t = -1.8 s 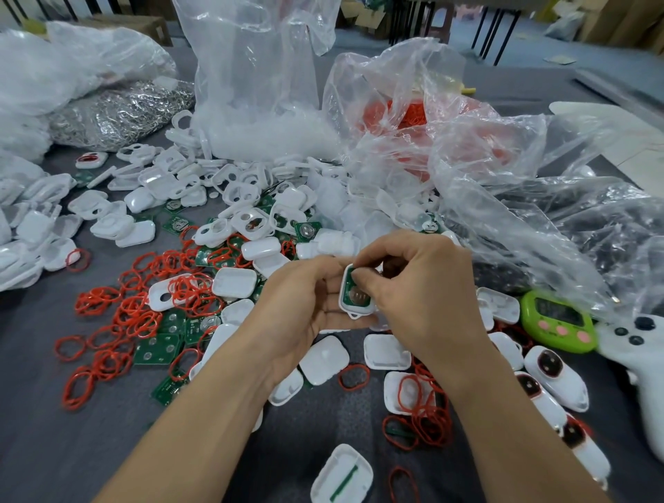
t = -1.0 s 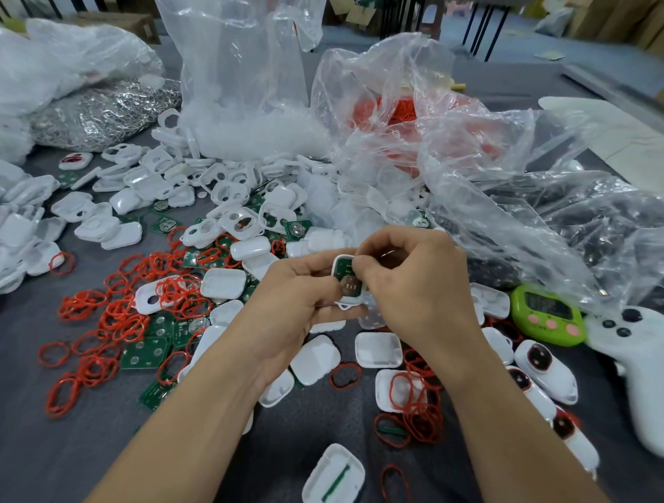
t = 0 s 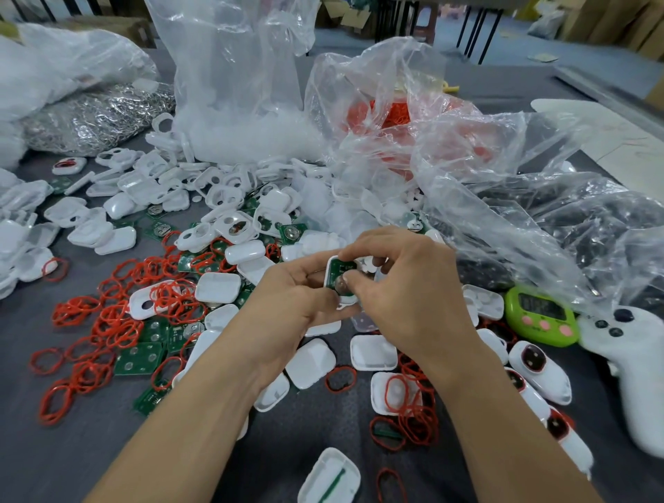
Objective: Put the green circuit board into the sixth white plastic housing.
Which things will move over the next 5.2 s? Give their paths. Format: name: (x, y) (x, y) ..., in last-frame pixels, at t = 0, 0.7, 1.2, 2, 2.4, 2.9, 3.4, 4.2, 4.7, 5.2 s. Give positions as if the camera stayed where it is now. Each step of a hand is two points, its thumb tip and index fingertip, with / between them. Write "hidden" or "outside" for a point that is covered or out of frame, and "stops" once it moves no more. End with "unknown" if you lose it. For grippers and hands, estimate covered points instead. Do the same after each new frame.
white plastic housing with dark lens: (341, 281) (337, 278) (330, 277) (329, 273) (331, 271) (333, 272) (330, 271) (333, 276) stops
left hand: (335, 311)/(361, 261) (331, 310)/(353, 263) (327, 308)/(348, 262) (324, 306)/(345, 258) (332, 305)/(348, 248) (325, 278)/(347, 251) (323, 274)/(342, 248) (327, 292)/(352, 256) (333, 283)/(349, 258) (333, 280)/(346, 258)
right hand: (346, 274)/(337, 260) (350, 275)/(337, 258) (343, 274)/(331, 256) (341, 281)/(335, 260) (336, 285)/(336, 261) (336, 282)/(337, 272) (341, 276)/(343, 266) (339, 284)/(342, 277) (350, 266)/(336, 263) (353, 261)/(349, 251)

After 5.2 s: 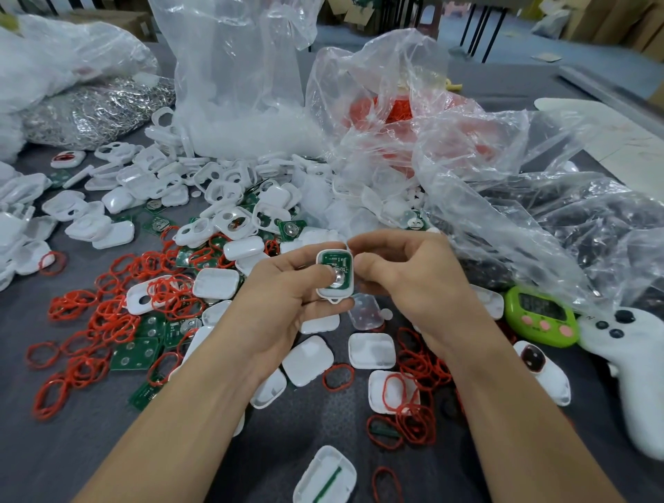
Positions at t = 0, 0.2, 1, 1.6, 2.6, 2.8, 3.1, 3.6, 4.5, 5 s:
left hand: (332, 277)/(346, 255) (336, 280)/(350, 259) (341, 286)/(336, 264) (334, 276)/(334, 261) (341, 283)/(346, 259) (340, 280)/(338, 253) (341, 265)/(340, 248) (342, 274)/(353, 254) (352, 286)/(360, 268) (352, 281)/(359, 264)
right hand: (353, 257)/(349, 247) (348, 265)/(340, 252) (351, 265)/(349, 264) (361, 257)/(350, 256) (351, 264)/(346, 255) (354, 261)/(347, 257) (353, 260)/(352, 259) (349, 267)/(349, 256) (355, 281)/(347, 269) (356, 279)/(348, 266)

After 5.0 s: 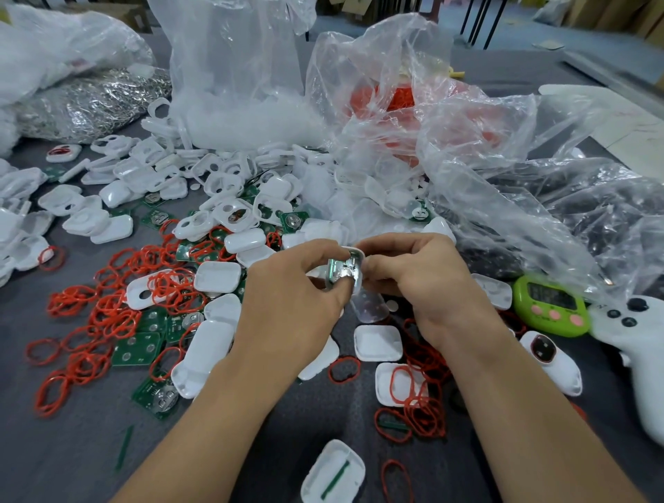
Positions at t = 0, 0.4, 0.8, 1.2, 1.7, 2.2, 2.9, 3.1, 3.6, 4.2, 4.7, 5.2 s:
green circuit board with coin cell: (343, 270) (347, 263) (346, 255) (346, 258) (349, 262) (347, 261) (343, 263) (338, 263) (345, 260) (345, 260) (346, 267) (346, 260)
left hand: (358, 272)/(365, 255) (357, 270)/(348, 235) (349, 264)/(355, 241) (347, 266)/(348, 242) (354, 270)/(359, 244) (355, 270)/(363, 239) (348, 269)/(358, 248) (344, 271)/(351, 247) (351, 265)/(359, 243) (349, 261)/(359, 247) (345, 261)/(360, 247) (353, 265)/(358, 239)
right hand: (361, 271)/(353, 257) (358, 263)/(355, 252) (370, 251)/(356, 242) (367, 250)/(354, 245) (356, 252)/(356, 240) (346, 250)/(350, 248) (357, 258)/(351, 251) (350, 258)/(342, 248) (353, 251)/(350, 239) (352, 254)/(350, 242) (352, 258)/(348, 247) (354, 249)/(350, 237)

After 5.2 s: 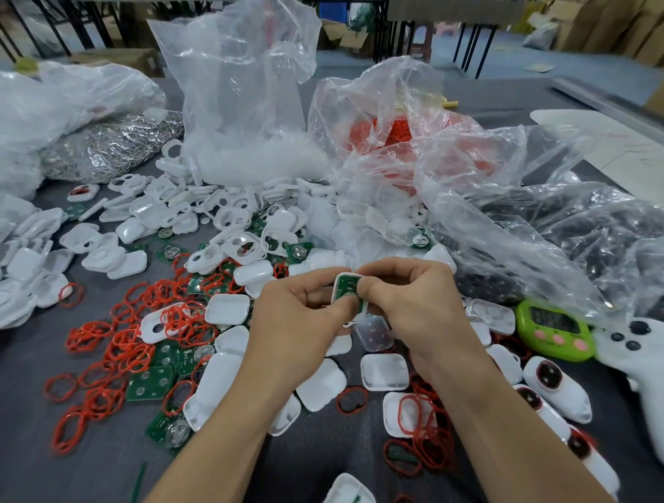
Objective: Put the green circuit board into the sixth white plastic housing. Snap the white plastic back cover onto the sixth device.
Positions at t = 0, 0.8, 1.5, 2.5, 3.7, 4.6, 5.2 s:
white plastic housing with dark lens: (349, 298) (343, 302) (357, 295) (355, 289) (349, 283) (351, 295) (349, 291)
green circuit board with coin cell: (349, 291) (343, 296) (357, 293) (354, 285) (349, 280) (345, 291) (342, 269)
white plastic back cover: (440, 257) (440, 257) (440, 257) (438, 266) (383, 280) (366, 291) (357, 282)
left hand: (356, 296)/(359, 271) (347, 306)/(355, 283) (338, 273)/(370, 282) (340, 276)/(376, 279) (337, 271)/(368, 273) (343, 266)/(373, 279) (342, 275)/(369, 281)
right hand: (356, 281)/(352, 269) (356, 289)/(347, 284) (368, 274)/(358, 266) (460, 270)/(426, 243) (380, 308)/(382, 254) (384, 303)/(349, 272) (374, 291)/(361, 255)

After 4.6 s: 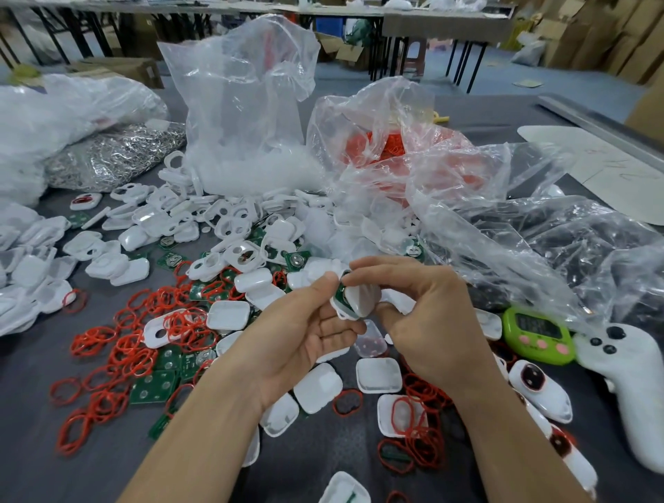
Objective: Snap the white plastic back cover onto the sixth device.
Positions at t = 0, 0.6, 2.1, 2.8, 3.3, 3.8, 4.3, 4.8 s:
white plastic housing with dark lens: (348, 301) (346, 297) (350, 300) (352, 300) (360, 307) (356, 312) (355, 311) (353, 303)
green circuit board with coin cell: (342, 297) (339, 276) hidden hidden hidden hidden hidden hidden
left hand: (340, 274)/(369, 286) (339, 282)/(364, 288) (350, 295)/(365, 286) (341, 294)/(366, 282) (347, 290)/(361, 274) (345, 288)/(352, 275) (350, 293)/(352, 272) (348, 292)/(352, 268)
right hand: (379, 308)/(346, 279) (369, 298)/(357, 263) (355, 321)/(352, 271) (370, 278)/(365, 262) (370, 276)/(353, 283) (362, 283)/(349, 291) (361, 282)/(352, 285) (364, 294)/(349, 276)

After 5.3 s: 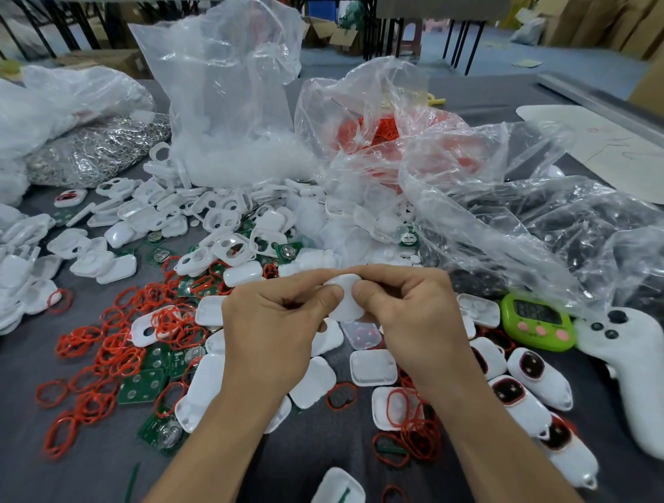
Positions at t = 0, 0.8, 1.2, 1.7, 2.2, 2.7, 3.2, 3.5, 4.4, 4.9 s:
white plastic housing with dark lens: (345, 299) (339, 289) (335, 279) (337, 286) (342, 282) (346, 296) stops
white plastic back cover: (345, 296) (338, 284) (335, 274) (338, 273) (342, 272) hidden hidden hidden hidden hidden
left hand: (338, 285)/(343, 259) (333, 304)/(330, 266) (333, 293)/(315, 244) (338, 282)/(334, 254) (341, 285)/(340, 258) (343, 287)/(351, 268) (351, 291)/(352, 272) (343, 298)/(354, 277) stops
right hand: (358, 285)/(343, 275) (347, 297)/(337, 291) (335, 291)/(329, 272) (348, 279)/(322, 273) (348, 285)/(342, 269) (347, 291)/(341, 287) (345, 312)/(338, 295) (346, 314)/(342, 294) (346, 303)/(338, 293) (345, 312)/(341, 296)

